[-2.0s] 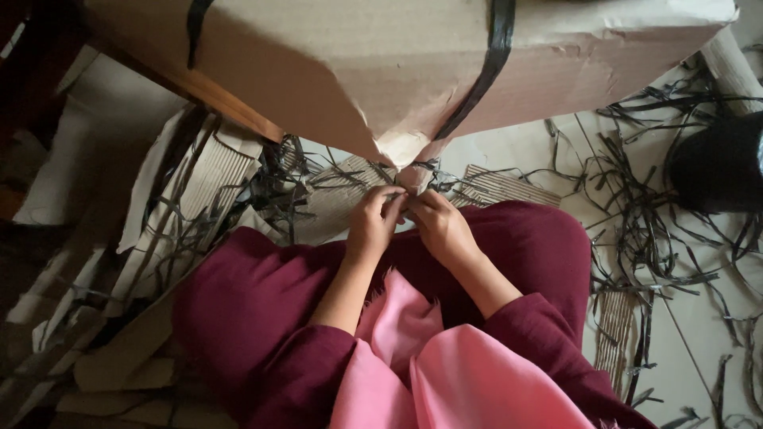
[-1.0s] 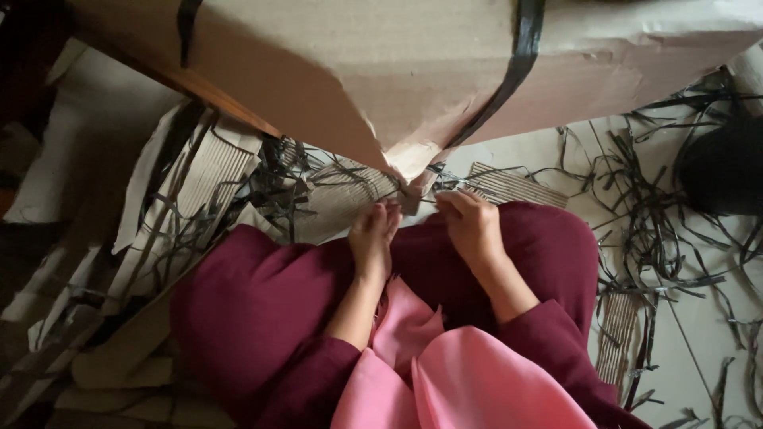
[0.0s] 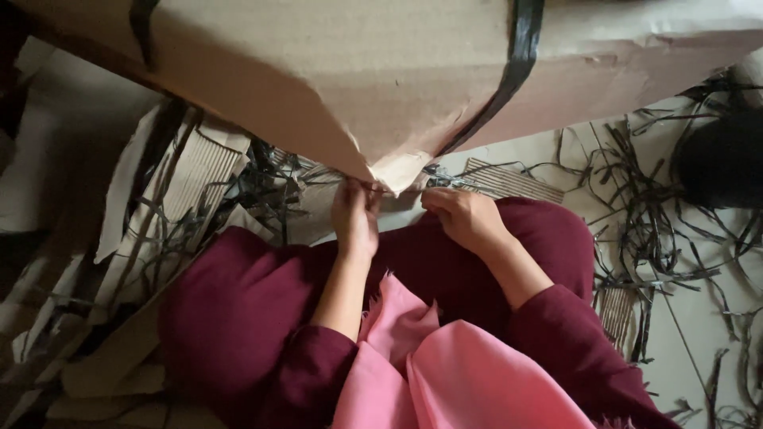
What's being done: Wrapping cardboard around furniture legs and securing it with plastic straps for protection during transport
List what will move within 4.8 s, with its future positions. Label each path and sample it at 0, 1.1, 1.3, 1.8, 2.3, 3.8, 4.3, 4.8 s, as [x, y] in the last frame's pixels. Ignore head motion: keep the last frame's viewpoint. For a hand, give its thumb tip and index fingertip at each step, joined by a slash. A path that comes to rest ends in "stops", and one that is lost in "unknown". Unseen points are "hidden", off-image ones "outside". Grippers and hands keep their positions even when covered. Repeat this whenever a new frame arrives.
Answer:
cardboard-wrapped wooden furniture: [399, 81] [399, 81] [399, 81] [399, 81] [399, 81] [399, 81] [406, 63] [405, 37]
left hand: [363, 178]/[360, 182] [415, 196]/[414, 193] [409, 202]/[415, 195] [405, 192]/[406, 192] [403, 198]/[385, 186] [388, 196]/[371, 198] [416, 201]/[404, 185] [406, 184]/[399, 163]
right hand: [439, 211]/[425, 205] [430, 231]/[417, 223] [420, 219]/[407, 217] [416, 205]/[410, 202] [418, 201]/[414, 201] [424, 197]/[427, 186] [393, 183]/[400, 182] [384, 170]/[393, 144]

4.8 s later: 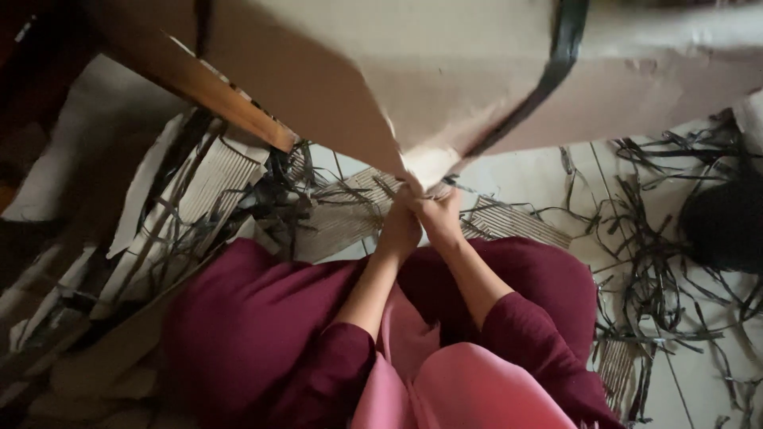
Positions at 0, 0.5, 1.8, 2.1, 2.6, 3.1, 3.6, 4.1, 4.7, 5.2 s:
cardboard-wrapped wooden furniture: [441, 81] [418, 52] [426, 68] stops
black plastic strap: hidden hidden [343, 199] [338, 198] [357, 188] [376, 214] [412, 230] [382, 206] [427, 207] [436, 187]
left hand: [419, 212]/[414, 190] [410, 192]/[406, 162] [391, 269]/[384, 263] [370, 256]/[368, 252] [359, 199]/[343, 155] [344, 177]/[318, 147] [382, 215]/[390, 199] [385, 199]/[395, 191] [370, 224]/[372, 222] [370, 217]/[362, 206]
right hand: [399, 196]/[410, 173] [387, 180]/[401, 164] [360, 210]/[360, 199] [352, 204]/[355, 199] [389, 228]/[393, 221] [415, 250]/[412, 251] [442, 246]/[449, 248] [395, 209]/[382, 206] [479, 203]/[476, 200] [494, 178]/[483, 171]

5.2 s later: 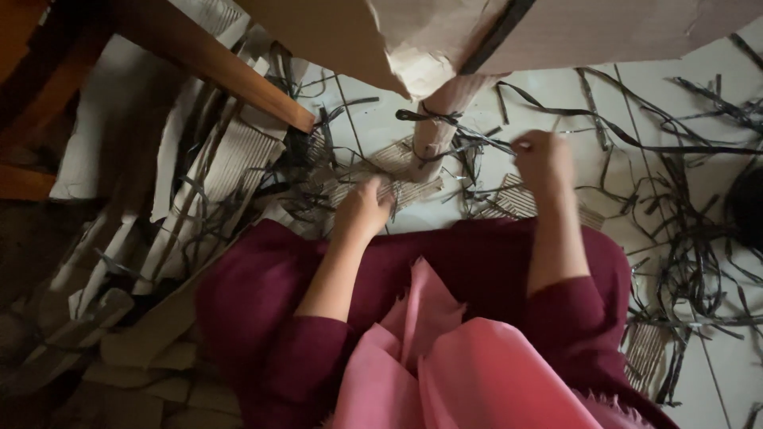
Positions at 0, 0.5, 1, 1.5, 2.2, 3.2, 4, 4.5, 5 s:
black plastic strap: [459, 164] [449, 148] [427, 170] [438, 181] [428, 177] [421, 184] [425, 173] stops
left hand: [390, 196]/[382, 185] [398, 164]/[388, 123] [403, 198]/[404, 203] [429, 191]/[435, 190] [427, 178]/[427, 178] [403, 163]/[400, 157] [405, 181]/[411, 191] [407, 187]/[407, 177] [420, 179]/[413, 178]
right hand: [521, 154]/[510, 147] [463, 144]/[451, 134] [449, 171]/[452, 172] [438, 198]/[439, 198] [431, 183]/[432, 183] [434, 191]/[433, 191] [451, 166]/[446, 170] [445, 171]/[442, 168] [444, 170]/[442, 166]

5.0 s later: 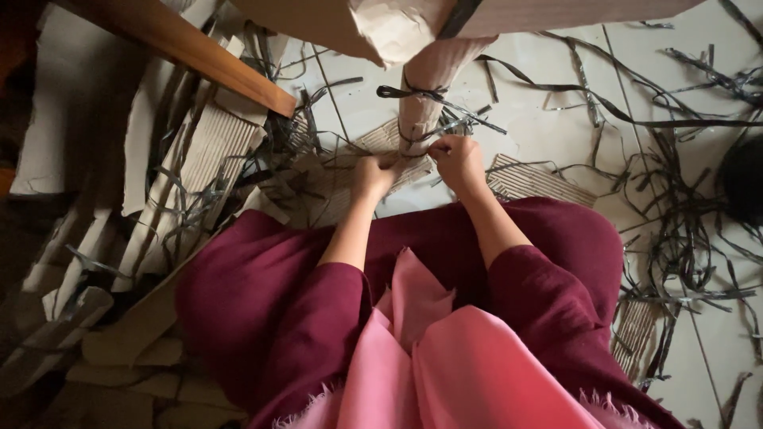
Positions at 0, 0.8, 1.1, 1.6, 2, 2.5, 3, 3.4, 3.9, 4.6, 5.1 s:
left hand: [407, 163]/[399, 162] [420, 164]/[416, 163] [422, 167]/[420, 161] [424, 161]/[419, 158] [424, 159]/[419, 157] [428, 160]/[421, 157] stops
right hand: [431, 153]/[428, 148] [433, 154]/[429, 152] [435, 151]/[432, 151] [425, 172]/[436, 162] [422, 176]/[428, 162] [423, 181]/[433, 169] [419, 172]/[437, 146] [412, 167]/[427, 155] [436, 164]/[440, 166] [436, 186]/[425, 186] [435, 166]/[444, 149]

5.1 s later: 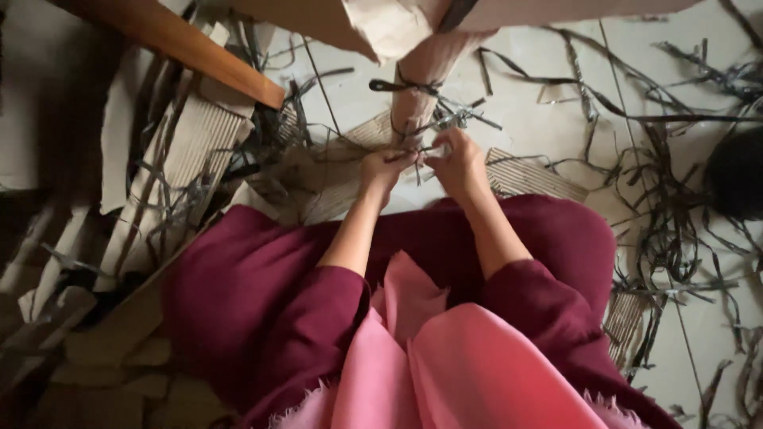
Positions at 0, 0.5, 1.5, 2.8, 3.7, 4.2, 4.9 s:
cardboard-wrapped wooden furniture: [420, 19] [420, 19] [420, 19] [420, 19] [420, 19] [420, 19] outside
black plastic strap: [418, 154] [412, 153] [408, 156] [411, 156] [414, 155] [412, 154] [410, 139]
left hand: [423, 155]/[414, 150] [415, 159]/[409, 158] [410, 164]/[406, 166] [411, 166]/[409, 167] [413, 164]/[414, 160] [401, 160]/[399, 159] [369, 187]/[360, 172]
right hand: [428, 161]/[437, 144] [415, 163]/[419, 158] [413, 156]/[417, 150] [415, 156]/[421, 155] [412, 157]/[419, 152] [423, 152]/[431, 141] [386, 132]/[409, 109]

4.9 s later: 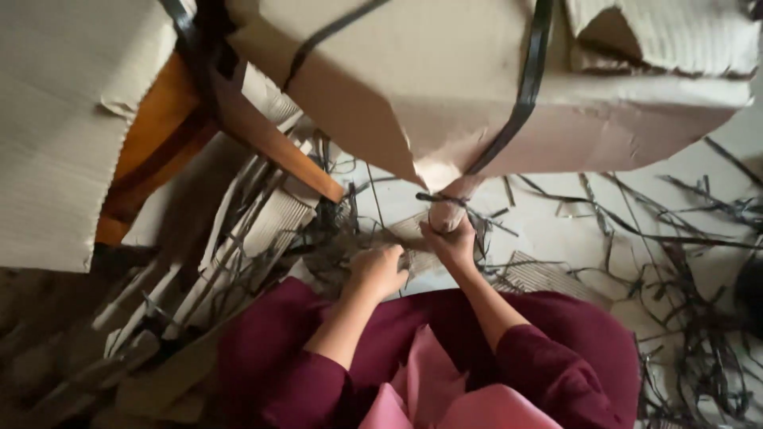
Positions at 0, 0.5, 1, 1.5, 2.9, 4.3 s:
cardboard-wrapped wooden furniture: [477, 77] [506, 77] [543, 79] [529, 76] [505, 124] [527, 165]
left hand: [405, 271]/[398, 257] [409, 239]/[415, 229] [400, 236]/[409, 224] [384, 165]/[352, 135] [431, 203]/[408, 173] [449, 223]/[422, 196]
right hand: [423, 227]/[444, 211] [475, 219]/[485, 200] [491, 207]/[512, 190] [501, 197]/[536, 191] [541, 224]/[566, 227] [428, 262]/[429, 263]

